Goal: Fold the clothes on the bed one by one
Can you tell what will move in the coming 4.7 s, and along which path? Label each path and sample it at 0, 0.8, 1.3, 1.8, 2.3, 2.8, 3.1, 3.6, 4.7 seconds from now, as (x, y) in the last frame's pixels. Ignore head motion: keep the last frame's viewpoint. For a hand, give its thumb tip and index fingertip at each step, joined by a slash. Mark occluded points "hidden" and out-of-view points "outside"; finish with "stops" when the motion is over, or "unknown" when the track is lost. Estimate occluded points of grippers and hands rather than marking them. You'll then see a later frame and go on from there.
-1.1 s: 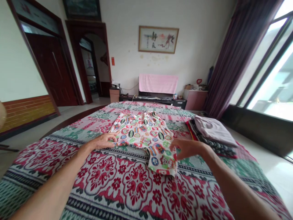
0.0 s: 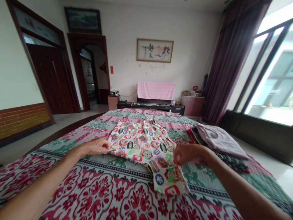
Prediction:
white shirt with colorful cartoon print: (142, 142) (139, 134) (139, 134) (140, 135) (140, 134) (139, 134) (140, 134) (141, 134) (138, 133)
left hand: (107, 152)/(107, 154) (112, 140)/(111, 133) (111, 139)/(111, 133) (111, 139)/(111, 135) (110, 142)/(113, 133) (108, 137)/(111, 132) (110, 138)/(112, 139) (110, 139)/(112, 139) (118, 142)/(119, 138)
right hand: (182, 163)/(177, 165) (166, 140)/(163, 132) (164, 131)/(163, 133) unknown

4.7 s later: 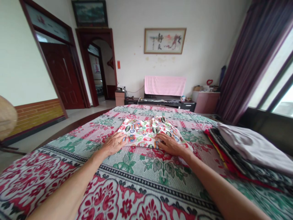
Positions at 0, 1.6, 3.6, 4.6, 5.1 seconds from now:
white shirt with colorful cartoon print: (146, 133) (145, 140) (146, 150) stops
left hand: (125, 142)/(126, 136) (107, 150)/(111, 154) (124, 127)/(124, 125) (120, 134)/(119, 135) (119, 134)/(120, 131)
right hand: (159, 143)/(156, 138) (183, 161)/(179, 166) (165, 122)/(165, 123) (172, 131)/(169, 131) (172, 136)/(170, 132)

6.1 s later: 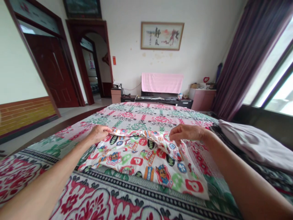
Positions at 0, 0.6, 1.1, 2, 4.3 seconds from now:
white shirt with colorful cartoon print: (142, 153) (141, 154) (140, 155) (141, 154) (147, 148)
left hand: (107, 132)/(112, 131) (108, 135)/(111, 135) (103, 136)/(108, 138) (111, 129)/(108, 133) (120, 125)/(121, 121)
right hand: (170, 138)/(170, 142) (164, 146)/(159, 148) (168, 152)/(163, 152) (173, 131)/(171, 130) (178, 128)/(177, 127)

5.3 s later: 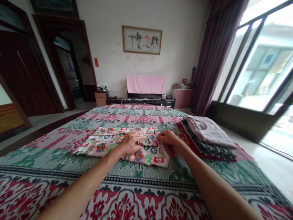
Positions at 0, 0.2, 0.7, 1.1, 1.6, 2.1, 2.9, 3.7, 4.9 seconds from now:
left hand: (139, 145)/(145, 140) (144, 141)/(145, 144) (140, 131)/(141, 134) (141, 132)/(142, 135) (139, 128)/(141, 128) (134, 126)/(135, 126) (140, 131)/(137, 134) (136, 139)/(142, 140) (141, 141)/(144, 138)
right hand: (159, 137)/(159, 139) (158, 134)/(160, 139) (156, 130)/(155, 131) (155, 130)/(153, 131) (153, 130)/(153, 123) (147, 119)/(148, 124) (147, 126)/(146, 128) (154, 129)/(154, 127) (154, 130)/(154, 127)

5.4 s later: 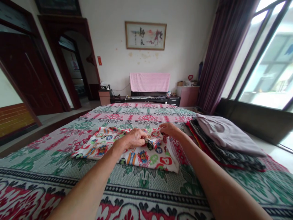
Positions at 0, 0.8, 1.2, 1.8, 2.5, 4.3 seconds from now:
left hand: (142, 142)/(147, 144) (102, 137)/(103, 137) (97, 129)/(99, 130) (98, 130)/(103, 129) (89, 139)/(81, 146) (83, 150)/(82, 151)
right hand: (161, 131)/(158, 130) (149, 130)/(146, 130) (147, 136)/(146, 136) (148, 136)/(146, 136) (144, 139)/(142, 136) (100, 129)/(102, 132)

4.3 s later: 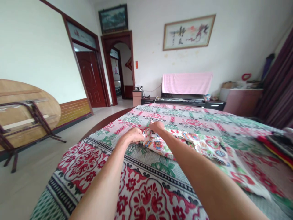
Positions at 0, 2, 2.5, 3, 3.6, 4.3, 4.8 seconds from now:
white shirt with colorful cartoon print: (189, 147) (200, 151) stops
left hand: (144, 141)/(143, 142) (168, 151)/(159, 152) (166, 150)/(160, 151) (169, 146)/(163, 145) (175, 155)/(176, 155) (189, 160)/(191, 160) (171, 150)/(163, 154)

